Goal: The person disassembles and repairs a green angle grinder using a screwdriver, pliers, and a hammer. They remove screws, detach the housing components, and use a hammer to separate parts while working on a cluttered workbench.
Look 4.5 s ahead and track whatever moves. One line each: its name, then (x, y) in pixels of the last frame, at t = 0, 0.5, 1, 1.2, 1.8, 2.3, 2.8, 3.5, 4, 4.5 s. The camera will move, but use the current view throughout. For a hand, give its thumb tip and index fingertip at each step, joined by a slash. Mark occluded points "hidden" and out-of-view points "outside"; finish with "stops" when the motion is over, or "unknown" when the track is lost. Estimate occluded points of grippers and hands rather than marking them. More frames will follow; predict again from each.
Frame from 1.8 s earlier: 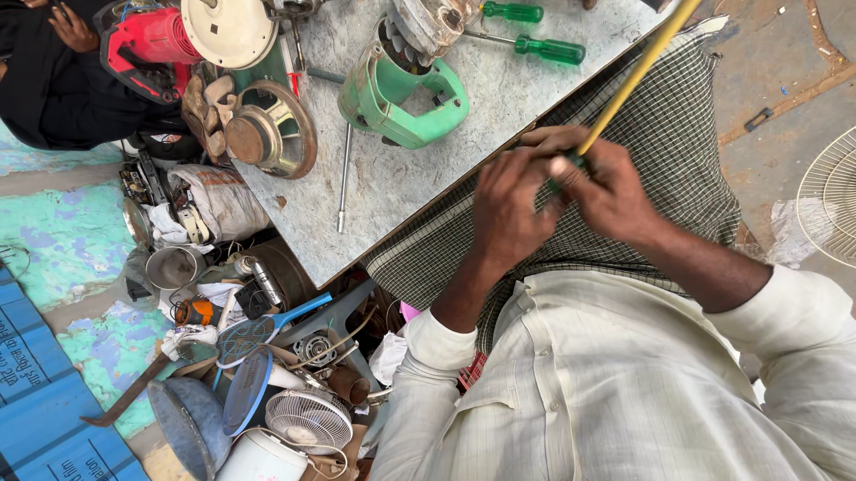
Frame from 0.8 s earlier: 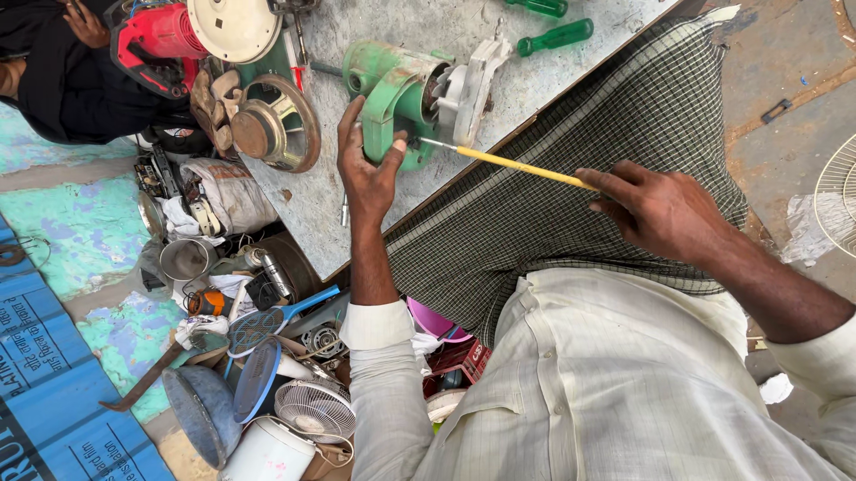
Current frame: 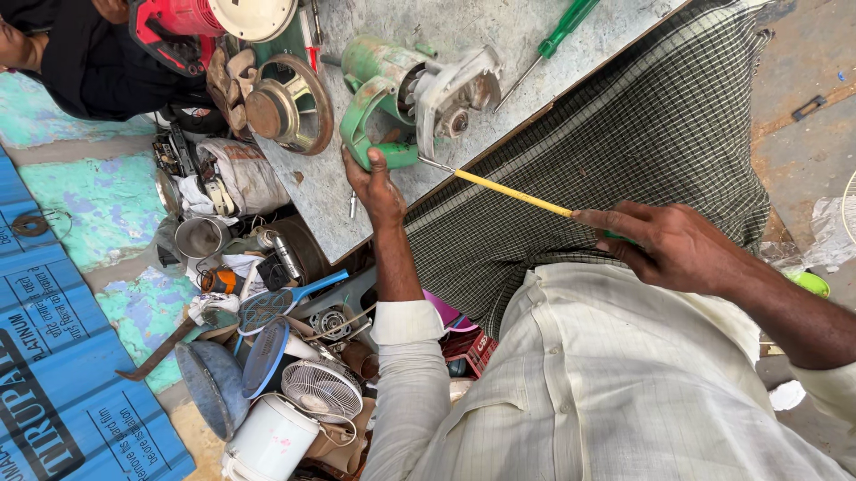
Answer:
green angle grinder: (405, 91) (394, 99) (404, 90) (409, 85) (384, 102) (389, 99) (395, 98) (389, 98) (381, 113) (381, 116)
long yellow screwdriver with green handle: (538, 202) (504, 175) (538, 178) (547, 175) (499, 199) (497, 192) (485, 201) (474, 201) (456, 198) (460, 202)
left hand: (372, 149)/(350, 126) (369, 161)/(347, 145) (371, 119)/(343, 102) (407, 85)/(376, 68) (359, 100)/(342, 94) (403, 146)/(354, 75) (409, 135)/(360, 72) (401, 130)/(353, 79) (392, 131)/(337, 107) (401, 142)/(339, 111)
right hand: (601, 250)/(572, 209) (570, 219)/(548, 184) (586, 236)/(565, 198) (593, 240)/(567, 193) (546, 251)/(519, 215) (548, 249)/(525, 215) (521, 259)/(504, 226) (516, 253)/(501, 222) (516, 248)/(495, 217) (537, 254)/(504, 215)

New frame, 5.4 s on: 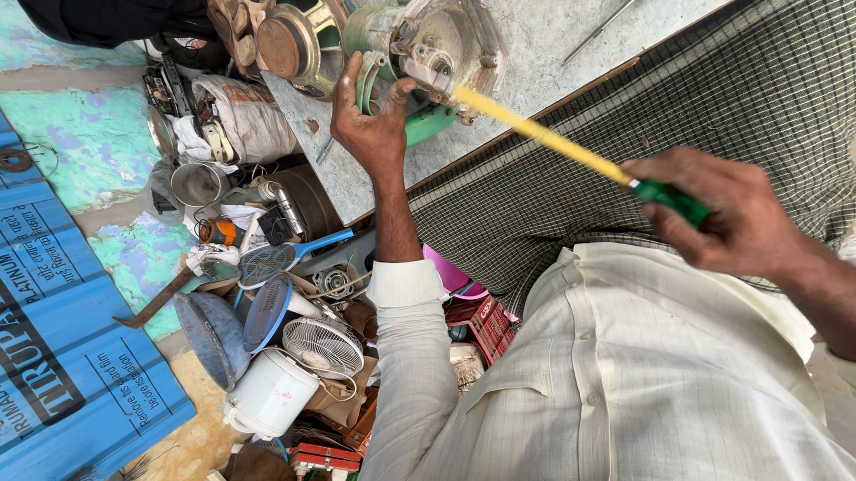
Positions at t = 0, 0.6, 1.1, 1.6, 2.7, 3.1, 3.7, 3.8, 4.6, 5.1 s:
green angle grinder: (408, 64) (432, 49) (447, 45) (466, 19) (549, 65) outside (530, 102) (509, 94) (497, 75) (498, 57)
long yellow screwdriver with green handle: (568, 147) (511, 38) outside outside outside outside outside outside outside outside
left hand: (414, 84)/(360, 58) (482, 93)/(416, 75) (489, 100)/(443, 85) (409, 33)/outside (480, 127)/(451, 40) (756, 105)/outside (503, 159)/(461, 78) (476, 145)/(452, 72) (438, 117)/(444, 74) (437, 104)/(450, 64)

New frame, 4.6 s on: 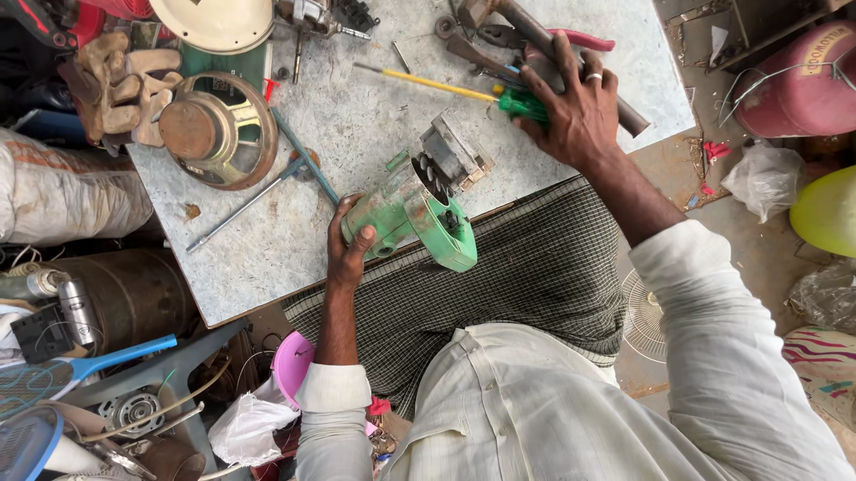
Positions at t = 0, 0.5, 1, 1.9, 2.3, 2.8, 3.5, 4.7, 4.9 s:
green angle grinder: (415, 207) (422, 196) (484, 178) (542, 150) (554, 158) (586, 165) (598, 166) (602, 160) (589, 154)
long yellow screwdriver with green handle: (461, 91) (421, 70) stops
rusty heavy hammer: (551, 48) outside (546, 4) outside (643, 45) (783, 240) (791, 302) (733, 217) (835, 286)
left hand: (368, 231)/(363, 196) (375, 220)/(374, 190) (437, 176)/(417, 169) (525, 156)/(503, 130) (535, 155)/(513, 131) (540, 197)/(563, 125) (560, 207)/(571, 129) (561, 200)/(567, 125) (553, 191)/(556, 116)
right hand: (519, 125)/(526, 71) (481, 50)/(483, 1) (566, 4)/outside (515, 23)/(535, 2) (636, 74)/(657, 76) (698, 285)/(671, 277) (674, 314)/(664, 290) (659, 253)/(671, 263) (728, 303)/(702, 302)

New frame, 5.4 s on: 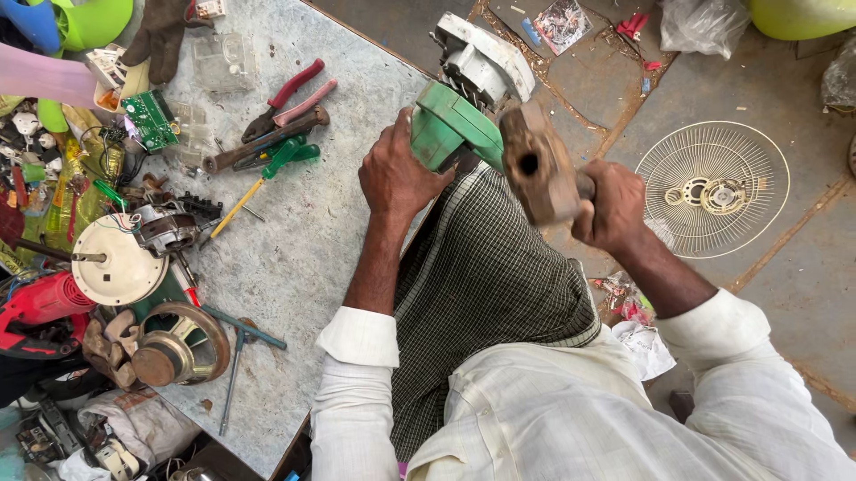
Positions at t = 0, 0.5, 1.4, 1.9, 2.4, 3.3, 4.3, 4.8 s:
green angle grinder: (455, 114) (464, 121) (455, 125) (457, 128) (472, 128) (522, 130) (474, 131) (472, 130)
rusty heavy hammer: (551, 174) (578, 220) (534, 123) (610, 100) (589, 147) (528, 158) (572, 67) (686, 60)
left hand: (457, 167)/(405, 109) (457, 170)/(410, 110) (456, 174)/(411, 114) (447, 174)/(407, 113) (458, 179)/(426, 104) (475, 169)/(445, 141) (465, 181)/(422, 128) (456, 185)/(417, 133)
right hand: (577, 195)/(581, 178) (575, 194)/(596, 182) (562, 169)/(584, 153) (627, 151)/(631, 164) (616, 178)/(607, 171) (579, 190)/(600, 168) (619, 101)/(657, 85) (692, 121)/(709, 145)

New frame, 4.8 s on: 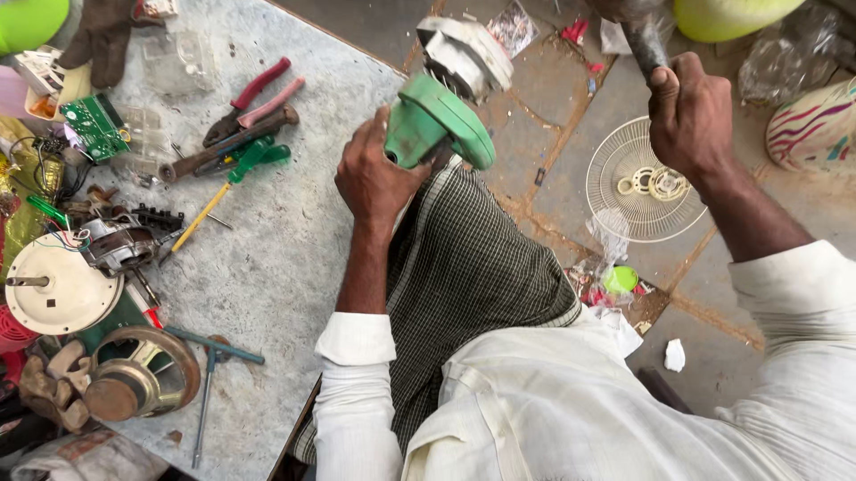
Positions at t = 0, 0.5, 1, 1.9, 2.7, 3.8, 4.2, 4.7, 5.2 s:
green angle grinder: (441, 107) (424, 102) (428, 109) (435, 112) (435, 121) (444, 138) (452, 131) (462, 156) (415, 98)
rusty heavy hammer: (637, 24) (529, 82) (516, 123) (572, 153) (570, 144) (527, 137) (544, 123) (561, 97) (550, 136)
left hand: (430, 165)/(387, 113) (423, 156)/(372, 113) (423, 166)/(376, 117) (431, 163)/(380, 116) (435, 160)/(379, 116) (437, 168)/(396, 133) (446, 165)/(405, 133) (447, 176)/(422, 146) (410, 156)/(359, 111)
right hand: (648, 80)/(664, 104) (554, 111)/(584, 108) (537, 162)/(554, 145) (577, 196)/(572, 165) (585, 177)/(579, 151) (547, 181)/(562, 165) (559, 176)/(572, 169) (560, 142)/(579, 132) (556, 191)/(557, 188)

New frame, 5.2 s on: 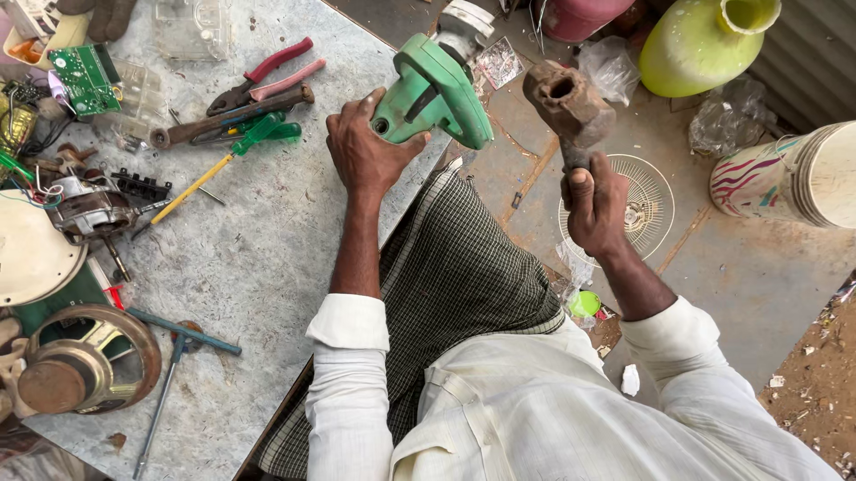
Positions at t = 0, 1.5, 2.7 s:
green angle grinder: (435, 87) (431, 84) (417, 117)
rusty heavy hammer: (574, 123) (587, 14) (574, 269)
left hand: (423, 143)/(378, 93) (420, 146)/(378, 97) (414, 159)/(366, 102)
right hand: (579, 173)/(572, 177) (591, 58)/(605, 73) (561, 290)/(570, 291)

